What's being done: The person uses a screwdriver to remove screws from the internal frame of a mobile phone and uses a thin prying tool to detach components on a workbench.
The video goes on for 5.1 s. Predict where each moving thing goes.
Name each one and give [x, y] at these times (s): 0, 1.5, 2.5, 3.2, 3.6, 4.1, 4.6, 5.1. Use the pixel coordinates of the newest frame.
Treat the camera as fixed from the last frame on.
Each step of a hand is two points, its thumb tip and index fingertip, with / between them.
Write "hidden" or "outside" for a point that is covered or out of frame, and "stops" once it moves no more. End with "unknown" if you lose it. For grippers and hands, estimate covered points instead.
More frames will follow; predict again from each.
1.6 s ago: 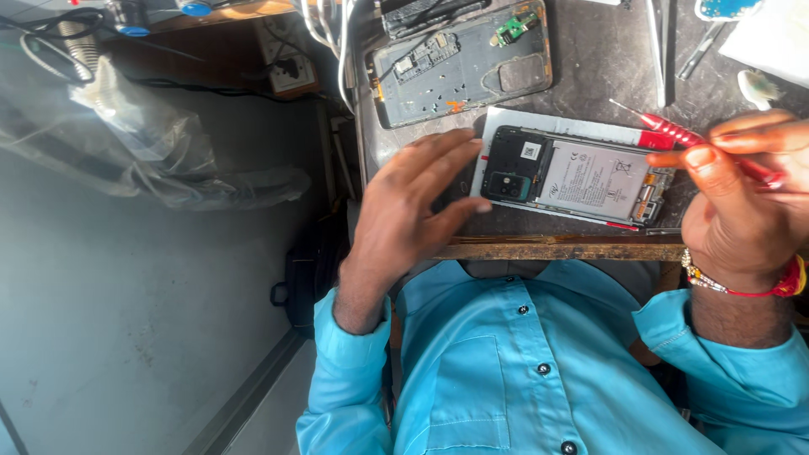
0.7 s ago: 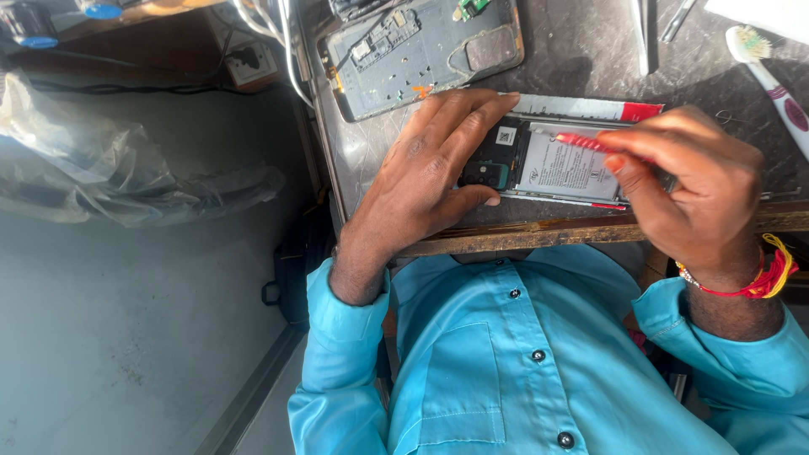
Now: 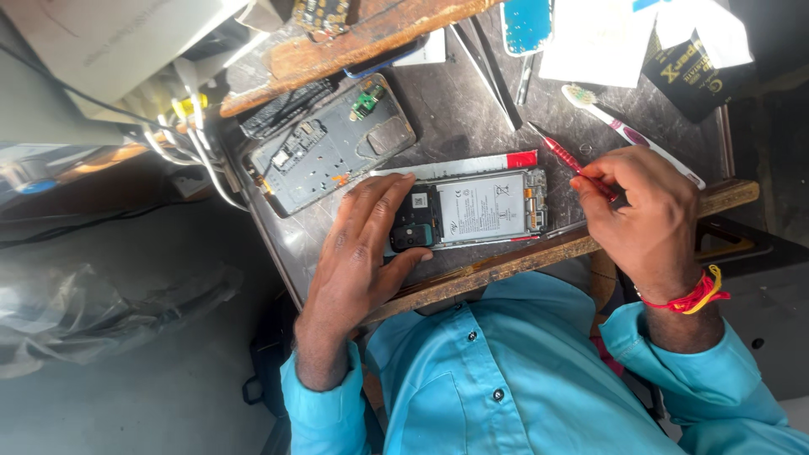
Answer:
opened mobile phone with exposed battery: [465, 210] [468, 212] [453, 222] stops
red precision screwdriver: [574, 166] [537, 173] stops
thin metal prying tool: [525, 78] hidden [531, 210] [557, 222] [509, 231] [501, 229] [502, 238] [502, 229]
right hand: [576, 177]/[594, 176] [564, 98]/[542, 84] [606, 254]/[604, 249] [589, 217]/[592, 208] [534, 230]/[535, 222] [522, 225]/[516, 214] [521, 237]/[510, 223] [524, 227]/[510, 217]

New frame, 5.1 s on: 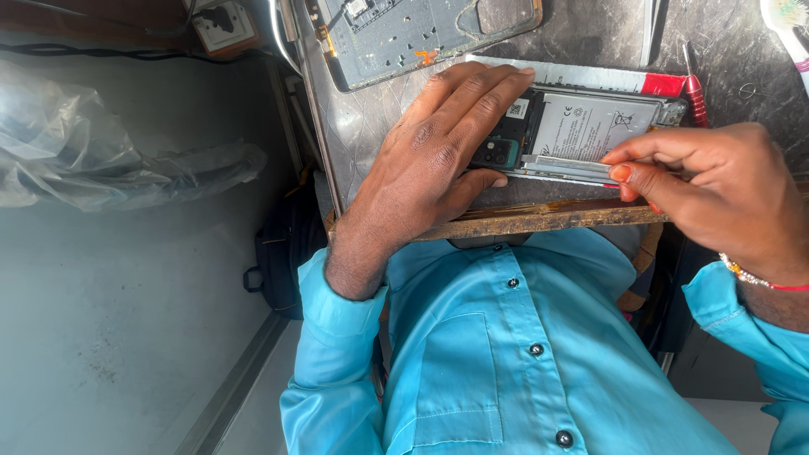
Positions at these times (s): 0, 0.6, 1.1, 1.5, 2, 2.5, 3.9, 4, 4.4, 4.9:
thin metal prying tool: [599, 168] [580, 164] [595, 157] [594, 143] [597, 138] [590, 145] [628, 108] [622, 108] [607, 110] [581, 84]
left hand: [502, 189]/[530, 72] [504, 185]/[531, 70] [502, 182]/[533, 69] [502, 186]/[538, 78] [503, 185]/[535, 79] [507, 185]/[538, 77] [513, 185]/[546, 78] [513, 185]/[547, 78] [511, 187]/[543, 80] [508, 189]/[537, 65]
right hand: [629, 171]/[613, 157] [591, 177]/[602, 163] [617, 165]/[624, 155] [605, 150]/[610, 142] [615, 135]/[610, 123] [609, 158]/[610, 141] [658, 107]/[654, 100] [650, 110]/[647, 101] [629, 109]/[624, 100] [602, 77]/[603, 65]

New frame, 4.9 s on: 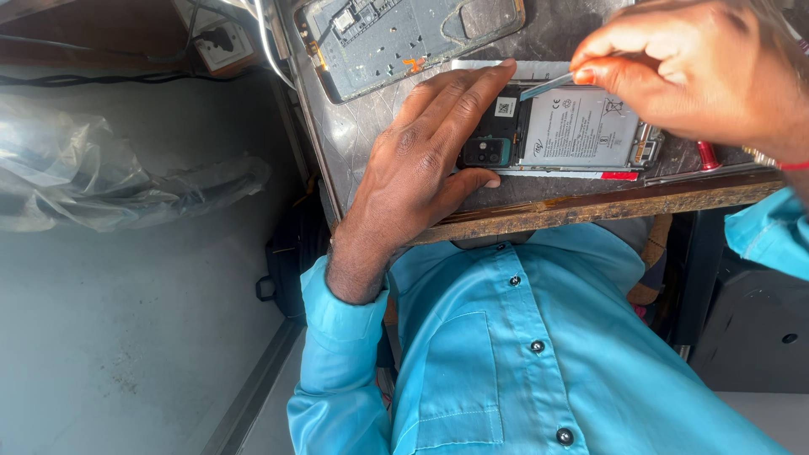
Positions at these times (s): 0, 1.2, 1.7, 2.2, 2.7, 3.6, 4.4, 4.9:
thin metal prying tool: [562, 81] [573, 104] [568, 84] [582, 129] [594, 164] [578, 174] [571, 169] [590, 152]
left hand: [496, 188]/[510, 66] [495, 184]/[503, 65] [501, 184]/[507, 70] [499, 187]/[509, 70] [498, 183]/[505, 69] [494, 184]/[503, 67] [495, 187]/[507, 68] [488, 186]/[489, 67]
right hand: [582, 72]/[582, 60] [590, 99]/[587, 87] [590, 70]/[582, 66] [610, 140]/[603, 136] [617, 165]/[602, 157] [603, 179]/[586, 167] [596, 176]/[586, 161] [608, 158]/[598, 141]

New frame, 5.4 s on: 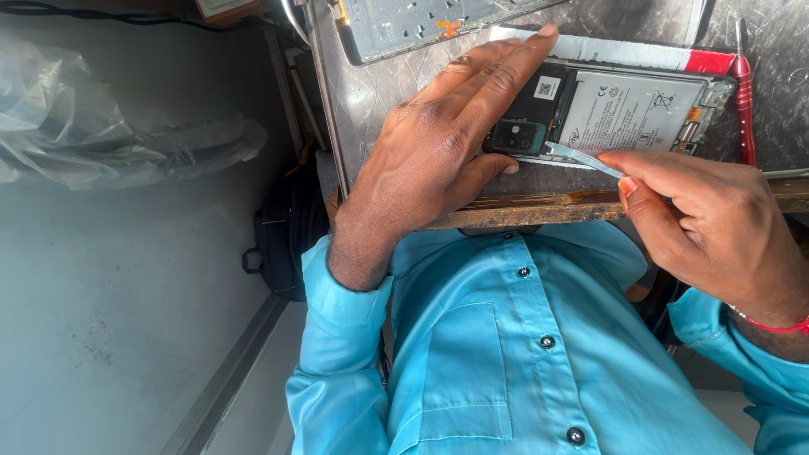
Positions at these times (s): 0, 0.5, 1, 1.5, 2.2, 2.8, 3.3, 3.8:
opened mobile phone with exposed battery: [603, 115] [601, 118] [604, 116] [601, 116] [614, 117] [618, 111] [594, 129] [595, 133]
thin metal prying tool: [607, 171] [601, 165] [629, 118] [620, 122] [611, 144] [604, 128] [685, 111] hidden
left hand: [517, 170]/[540, 44] [514, 170]/[549, 54] [522, 158]/[528, 117] [520, 161]/[529, 116] [527, 169]/[538, 125] [528, 154]/[541, 97] [507, 170]/[524, 66] [505, 188]/[513, 31]
right hand: [629, 185]/[608, 158] [626, 173]/[615, 155] [645, 122]/[645, 112] [635, 123]/[639, 109] [632, 151]/[631, 140] [634, 139]/[625, 129] [613, 156]/[664, 90] [597, 194]/[647, 80]

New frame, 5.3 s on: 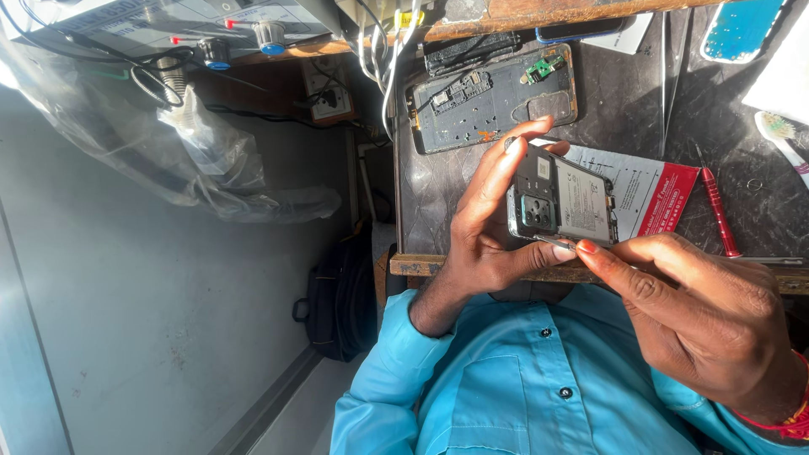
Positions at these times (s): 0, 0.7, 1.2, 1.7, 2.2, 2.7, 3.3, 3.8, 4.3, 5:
opened mobile phone with exposed battery: [562, 197] [561, 193] [565, 189] [571, 191] [580, 193] [570, 196] [569, 190] [563, 198] stops
thin metal prying tool: [565, 243] [563, 232] [557, 230] [562, 234] [555, 237] [636, 226] [640, 317] [620, 338] [654, 343] [626, 343]
left hand: [574, 258]/[521, 151] [574, 256]/[519, 148] [574, 259]/[517, 142] [554, 261]/[523, 145] [563, 265]/[524, 157] [563, 268]/[518, 138] [579, 257]/[529, 144] [583, 263]/[533, 148] stops
right hand: [624, 279]/[588, 246] [632, 257]/[581, 228] [596, 267]/[578, 236] [628, 263]/[588, 233] [573, 269]/[570, 245] [677, 231]/[664, 221] [567, 265]/[572, 211] [567, 247]/[581, 221] [577, 252]/[593, 219] [575, 243]/[591, 229]

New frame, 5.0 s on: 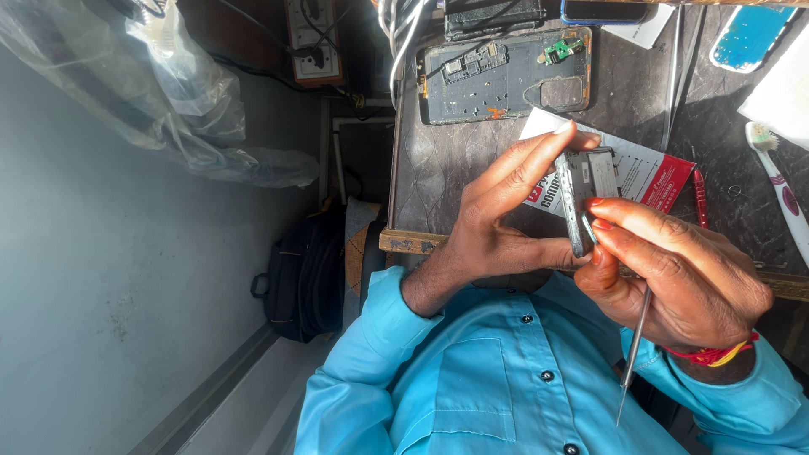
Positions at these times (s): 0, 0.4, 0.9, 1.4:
thin metal prying tool: [636, 341] [636, 337] [625, 339] [688, 319]
left hand: [590, 262]/[564, 134] [592, 260]/[562, 132] [591, 254]/[563, 129] [583, 261]/[552, 117]
right hand: [589, 236]/[609, 222] [592, 230]/[607, 219] [569, 261]/[588, 222] [595, 270]/[631, 196]

